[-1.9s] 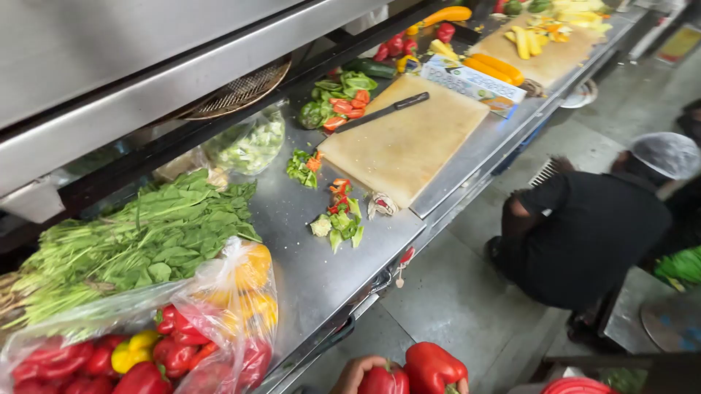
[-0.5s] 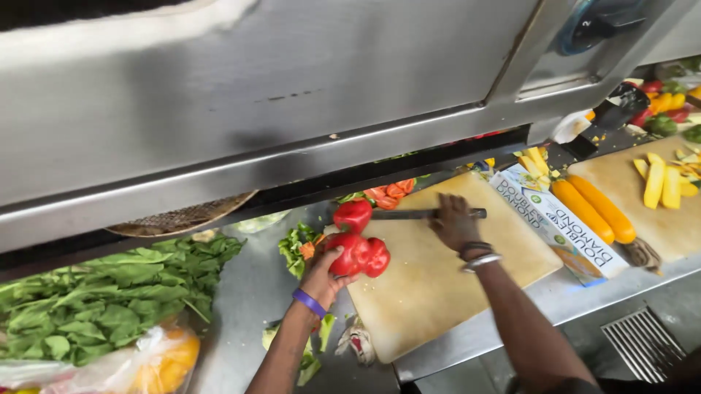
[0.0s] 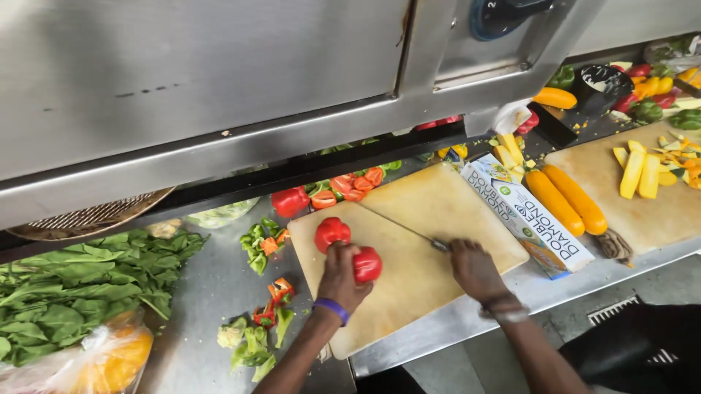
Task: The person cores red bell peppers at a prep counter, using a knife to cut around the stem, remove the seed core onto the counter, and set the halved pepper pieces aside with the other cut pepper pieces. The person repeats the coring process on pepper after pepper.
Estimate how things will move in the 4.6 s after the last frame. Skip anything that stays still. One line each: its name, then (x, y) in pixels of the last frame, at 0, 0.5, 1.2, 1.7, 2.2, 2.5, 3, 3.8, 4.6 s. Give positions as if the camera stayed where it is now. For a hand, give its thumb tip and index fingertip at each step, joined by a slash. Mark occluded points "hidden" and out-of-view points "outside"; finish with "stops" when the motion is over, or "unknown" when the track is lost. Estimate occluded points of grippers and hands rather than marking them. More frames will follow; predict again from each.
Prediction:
black-handled knife: (422, 235) (409, 298) (403, 303) (401, 300) (394, 291) (394, 313) (404, 298) (400, 294) (402, 313)
left hand: (374, 282)/(359, 248) (373, 285)/(360, 249) (373, 288)/(362, 241) (374, 284)/(379, 250) (374, 284)/(379, 249) (373, 283)/(379, 247) (374, 275)/(355, 253) (376, 281)/(375, 253) (353, 296)/(349, 268)
right hand: (453, 257)/(452, 248) (418, 329)/(407, 336) (412, 346)/(416, 350) (407, 349)/(420, 340) (397, 334)/(409, 332) (399, 358)/(415, 341) (412, 344)/(423, 333) (409, 352)/(423, 336) (416, 363)/(427, 357)

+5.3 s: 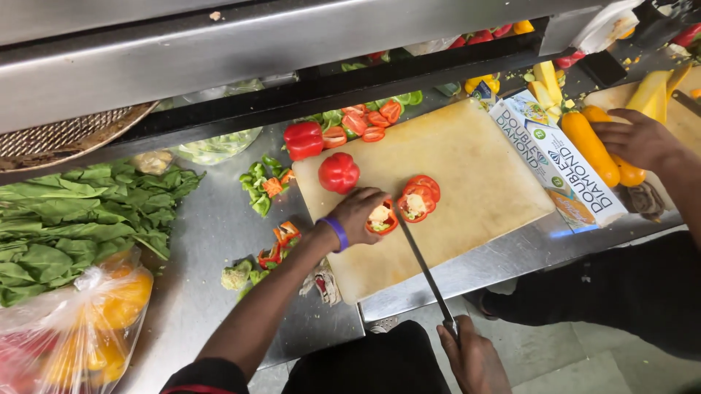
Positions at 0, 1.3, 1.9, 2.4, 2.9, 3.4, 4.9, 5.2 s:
black-handled knife: (427, 274) (417, 242) (410, 249) (399, 255) (396, 269) (399, 281) (398, 265) (393, 259)
red bell pepper: (378, 217) (390, 199) (387, 203) (380, 201) (366, 206) (368, 214) (386, 220) (387, 216)
left hand: (381, 238)/(383, 191) (388, 215)/(380, 192) (387, 213)/(381, 196) (382, 214)/(372, 197) (370, 221)/(361, 193) (350, 222)/(351, 190) (367, 236)/(357, 205) (367, 233)/(358, 202)
right hand: (442, 328)/(453, 328) (419, 293)/(435, 276) (404, 264)/(409, 285) (393, 277)/(396, 295) (392, 289)/(391, 308) (399, 306)/(399, 326) (397, 287)/(394, 306) (398, 273)/(389, 292)

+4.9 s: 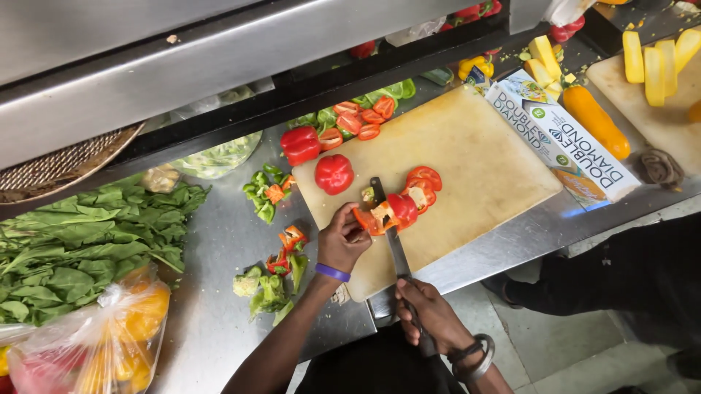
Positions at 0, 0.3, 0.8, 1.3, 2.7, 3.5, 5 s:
black-handled knife: (399, 258) (393, 252) (382, 220) (418, 256) (486, 257) (467, 241) (485, 238)
red bell pepper: (384, 214) (384, 210) (385, 218) (386, 231) (374, 123) hidden hidden
red pepper end slices: (423, 187) (423, 187) (423, 187) (423, 187) (423, 187) (423, 187) (388, 201)
pale pepper core piece: hidden hidden (377, 171) (377, 171) (377, 171) (316, 232) (293, 252)
left hand: (367, 232)/(354, 202) (366, 229)/(354, 200) (363, 229)/(353, 198) (378, 264)/(368, 239) (368, 98)/(364, 104) (328, 246)/(321, 227) (393, 220)/(393, 207)
right hand: (400, 280)/(399, 299) (399, 266)/(392, 285) (395, 237)/(384, 254) (425, 310)/(438, 302) (478, 310)/(486, 319) (467, 297)/(470, 303) (484, 286)/(490, 289)

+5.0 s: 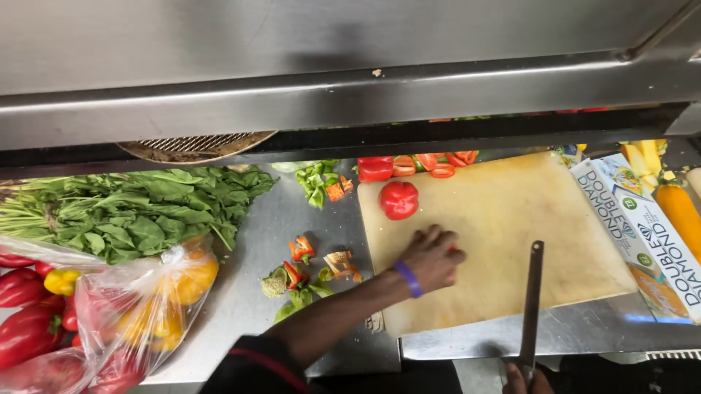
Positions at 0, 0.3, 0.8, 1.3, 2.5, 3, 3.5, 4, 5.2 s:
black-handled knife: (530, 317) (511, 304) (494, 296) (508, 299) (481, 295) (480, 315) (492, 297) (480, 281) (488, 293)
red bell pepper: (375, 167) (375, 167) (396, 184) (424, 206) (455, 260) (449, 260) (450, 246) (443, 245) (440, 251)
red pepper end slices: (451, 252) (334, 220) (295, 217) stops
left hand: (450, 272)/(454, 258) (335, 226)/(339, 215) (406, 182)/(399, 157) (425, 221)/(428, 173) (460, 280)/(465, 245) (451, 278)/(465, 248) (454, 262)/(460, 238) (446, 262)/(451, 237) (439, 271)/(454, 248)
right hand: (515, 367)/(520, 372) (497, 357)/(498, 362) (478, 349)/(484, 359) (506, 351)/(509, 355) (490, 352)/(507, 355) (498, 373)/(523, 360) (503, 359)/(525, 348) (491, 342)/(515, 324) (502, 363)/(529, 344)

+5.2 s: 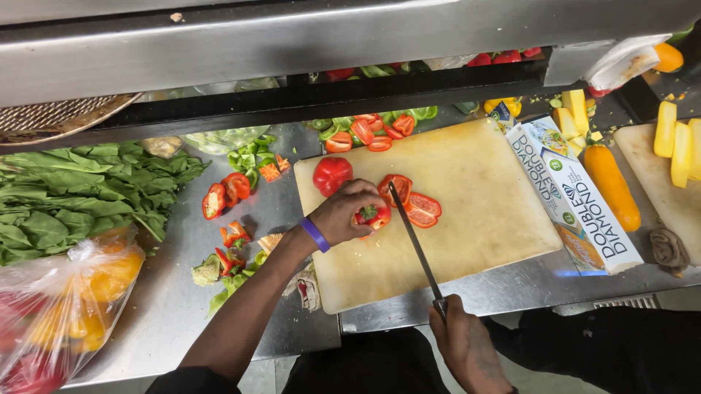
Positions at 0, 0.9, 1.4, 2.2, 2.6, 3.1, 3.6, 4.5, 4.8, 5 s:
black-handled knife: (418, 252) (394, 248) (412, 267) (390, 237) (392, 268) (403, 246) (374, 259) (411, 259) (417, 259) (419, 261)
red bell pepper: (372, 216) (372, 214) (370, 217) (365, 219) (352, 218) (341, 232) (338, 234) (262, 241) stops
left hand: (371, 235)/(383, 210) (367, 234)/(375, 210) (378, 242)/(379, 215) (367, 236)/(374, 216) (351, 233)/(357, 213) (333, 254)/(331, 223) (333, 256)/(328, 228) (252, 256)/(250, 226) (307, 239)/(304, 216) (371, 233)/(372, 221)
right hand: (432, 317)/(454, 295) (407, 286)/(417, 273) (424, 328)/(444, 306) (397, 290)/(414, 271) (413, 320)/(432, 307) (416, 301)/(427, 299) (397, 312)/(407, 305) (424, 313)/(433, 309) (427, 316)/(435, 315) (425, 316)/(435, 324)

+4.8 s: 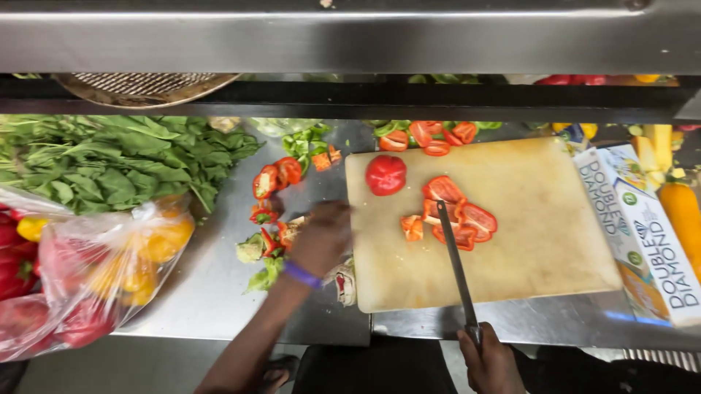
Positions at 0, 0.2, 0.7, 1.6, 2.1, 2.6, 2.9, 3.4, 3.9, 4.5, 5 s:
black-handled knife: (459, 274) (463, 277) (442, 285) (437, 287) (466, 283) (464, 262) (466, 260) (516, 274) (523, 271) (481, 268) (443, 284)
red bell pepper: (386, 174) (386, 174) (386, 174) (386, 174) (386, 174) (386, 174) (386, 174) (386, 174) (386, 174) (409, 214) (402, 234)
red pepper side pieces: (457, 214) (457, 214) (457, 214) (457, 214) (457, 214) (457, 214) (457, 214) (468, 213) (479, 151) (460, 151) (460, 151)
small red pepper tip piece: (412, 228) (418, 233) (409, 246) (404, 249) (406, 239) (319, 168) (313, 142) (309, 147) stops
left hand: (353, 235)/(354, 212) (417, 240)/(421, 228) (400, 253)/(409, 236) (402, 262)/(403, 246) (407, 249)/(414, 227) (320, 174)/(317, 163) (314, 148)/(310, 127) (464, 274)/(484, 210) (476, 170)/(484, 145) (412, 241)/(395, 194) (401, 265)/(408, 213)
right hand: (462, 334)/(471, 336) (461, 335)/(470, 345) (454, 345)/(468, 340) (455, 356)/(457, 339) (472, 350)/(482, 350) (465, 323)/(475, 325) (466, 318)/(477, 320) (504, 331)/(511, 335) (509, 323)/(516, 326) (481, 330)/(488, 330) (454, 341)/(468, 338)

